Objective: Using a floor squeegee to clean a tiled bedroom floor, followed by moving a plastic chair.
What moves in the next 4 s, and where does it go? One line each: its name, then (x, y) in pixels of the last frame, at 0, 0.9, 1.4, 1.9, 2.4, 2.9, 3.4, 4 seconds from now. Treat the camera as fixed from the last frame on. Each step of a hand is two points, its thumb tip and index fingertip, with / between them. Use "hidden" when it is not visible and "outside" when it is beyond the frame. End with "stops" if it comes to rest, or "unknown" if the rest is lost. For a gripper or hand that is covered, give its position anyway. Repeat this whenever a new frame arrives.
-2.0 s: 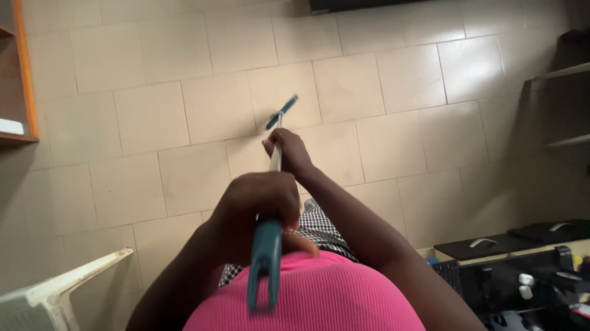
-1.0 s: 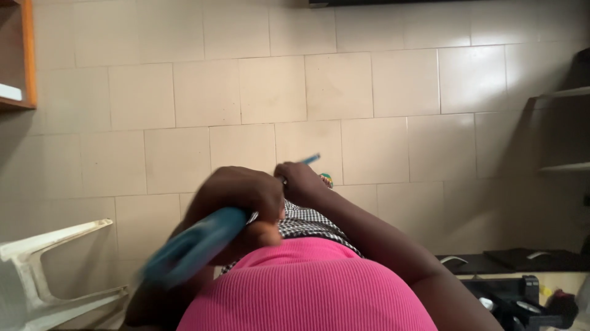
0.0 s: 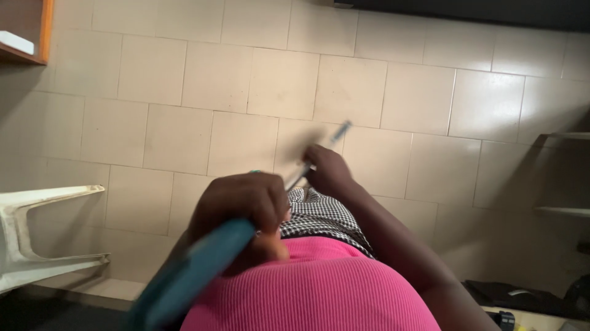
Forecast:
teal floor squeegee with long metal handle: (297, 178) (293, 167) (288, 156) (280, 154) (273, 133) (287, 147) (257, 124) (284, 131)
left hand: (289, 273)/(262, 238) (310, 264)/(283, 232) (322, 190)/(289, 194) (257, 167)/(230, 179) (294, 158)/(269, 165) (258, 168)/(243, 163) (255, 147)/(234, 149) (236, 117)/(234, 127)
right hand: (308, 171)/(307, 162) (296, 158)/(294, 153) (281, 149)/(283, 147) (291, 162)/(296, 156) (275, 123)/(273, 134) (295, 160)/(296, 156) (260, 123)/(268, 131) (302, 146)/(305, 145)

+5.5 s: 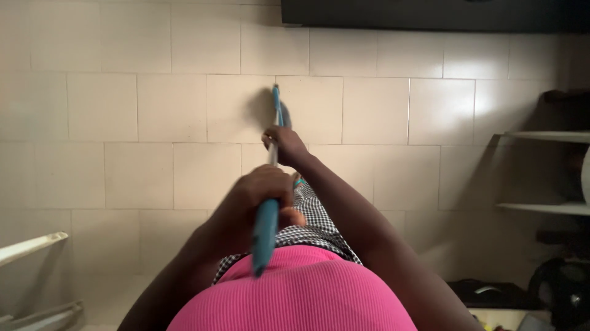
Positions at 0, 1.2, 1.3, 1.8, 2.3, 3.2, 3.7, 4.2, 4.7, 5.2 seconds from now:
teal floor squeegee with long metal handle: (273, 154) (242, 161) (243, 161) (264, 160) (235, 169) (231, 165) (206, 139) (237, 158) (222, 145) (238, 169)
left hand: (307, 223)/(280, 211) (241, 276)/(217, 238) (227, 279)/(211, 243) (300, 235)/(264, 231) (186, 279)/(176, 243) (177, 255)/(182, 221) (215, 242)/(188, 211) (205, 199)/(190, 198) (241, 232)/(211, 220) (252, 251)/(224, 245)
right hand: (262, 139)/(267, 143) (244, 143)/(254, 146) (250, 152)/(256, 150) (257, 141)/(255, 140) (251, 157)/(260, 159) (250, 170)/(253, 164) (211, 131)/(218, 133) (256, 158)/(255, 158) (226, 135)/(231, 134) (248, 151)/(247, 159)

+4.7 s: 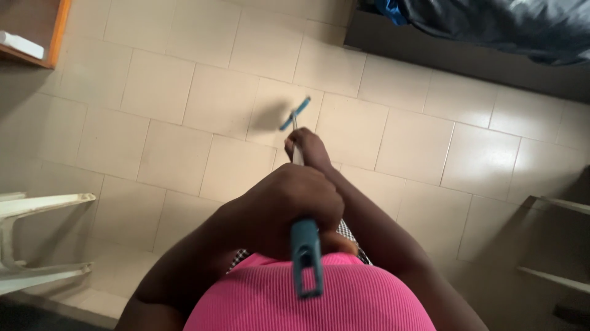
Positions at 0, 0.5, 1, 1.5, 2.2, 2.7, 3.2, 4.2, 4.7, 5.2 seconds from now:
teal floor squeegee with long metal handle: (298, 156) (304, 181) (278, 173) (281, 169) (287, 173) (282, 144) (275, 163) (313, 180) (274, 153) (376, 181)
left hand: (349, 254)/(313, 234) (353, 273)/(318, 259) (306, 320)/(277, 273) (257, 208)/(273, 197) (270, 225)/(256, 212) (303, 212)/(270, 199) (244, 216)/(227, 199) (298, 198)/(274, 197) (257, 225)/(233, 204) (389, 205)/(363, 200)
right hand: (286, 143)/(290, 142) (300, 162)/(297, 169) (273, 157)/(277, 157) (285, 165)/(286, 161) (291, 188)/(293, 175) (280, 128)/(283, 130) (281, 170)/(286, 168) (325, 190)/(321, 183) (288, 144)/(288, 142) (375, 184)/(379, 179)

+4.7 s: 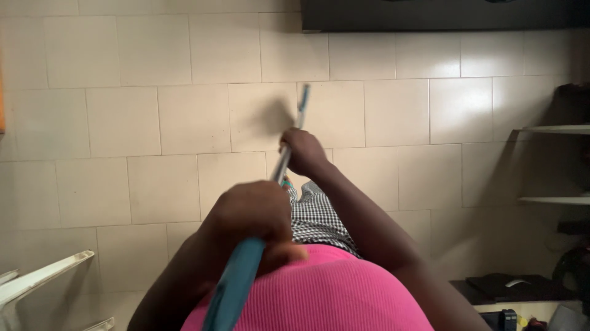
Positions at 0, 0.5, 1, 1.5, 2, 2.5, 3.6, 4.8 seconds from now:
teal floor squeegee with long metal handle: (281, 166) (384, 163) (391, 124) (416, 108) (410, 100) (388, 77) (391, 83) (352, 105)
left hand: (310, 260)/(273, 243) (424, 194)/(393, 194) (522, 150)/(484, 156) (587, 145)/(545, 129) (481, 110)/(463, 105) (511, 80)/(481, 74) (462, 73)/(440, 75) (431, 89)/(398, 112)
right hand: (284, 149)/(284, 147) (377, 164)/(379, 157) (350, 124)/(349, 121) (367, 113)/(369, 107) (386, 107)/(390, 103) (354, 88)/(359, 87) (372, 92)/(376, 90) (333, 116)/(329, 114)

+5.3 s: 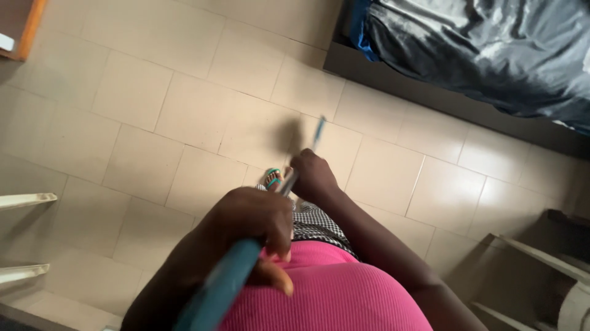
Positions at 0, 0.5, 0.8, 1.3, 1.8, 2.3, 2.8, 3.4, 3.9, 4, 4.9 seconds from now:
teal floor squeegee with long metal handle: (288, 183) (271, 165) (266, 174) (277, 170) (251, 159) (281, 151) (216, 135) (337, 147) (337, 98) (354, 98) (335, 110)
left hand: (300, 304)/(270, 259) (306, 236)/(271, 223) (255, 313)/(239, 260) (286, 207)/(260, 208) (201, 233)/(189, 205) (259, 179)/(244, 176) (150, 193)/(147, 177) (323, 155)/(314, 150) (398, 113)/(364, 107) (416, 126)/(381, 109) (370, 114)/(357, 117)
right hand: (289, 174)/(294, 172) (268, 155)/(265, 145) (273, 167)/(275, 161) (288, 170)/(285, 164) (273, 158)/(277, 153) (294, 155)/(298, 152) (244, 135)/(251, 134) (345, 154)/(349, 152) (320, 111)/(322, 107) (337, 115)/(340, 111) (331, 116)/(332, 113)

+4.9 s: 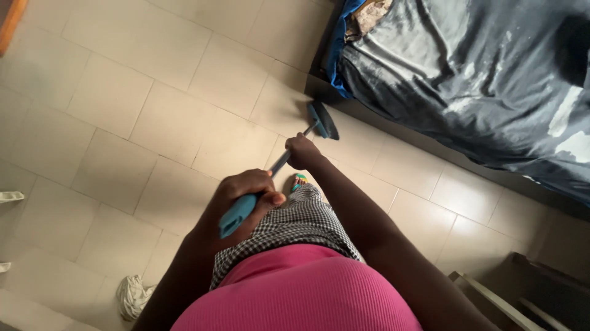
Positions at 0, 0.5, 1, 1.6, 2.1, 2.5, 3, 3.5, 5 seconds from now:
teal floor squeegee with long metal handle: (279, 164) (310, 183) (285, 176) (230, 177) (261, 154) (230, 151) (254, 159) (221, 160) (233, 169)
left hand: (283, 201)/(268, 203) (286, 232)/(276, 226) (255, 212)/(253, 208) (181, 226)/(171, 229) (233, 183)/(213, 188) (196, 245)/(167, 220) (248, 195)/(214, 205) (201, 291)/(200, 246) (243, 232)/(206, 226)
right hand: (291, 155)/(292, 153) (326, 178)/(328, 175) (305, 169)/(309, 162) (264, 164)/(266, 158) (282, 152)/(282, 148) (253, 137)/(254, 138) (268, 156)/(265, 155) (248, 130)/(238, 138) (240, 159)/(242, 158)

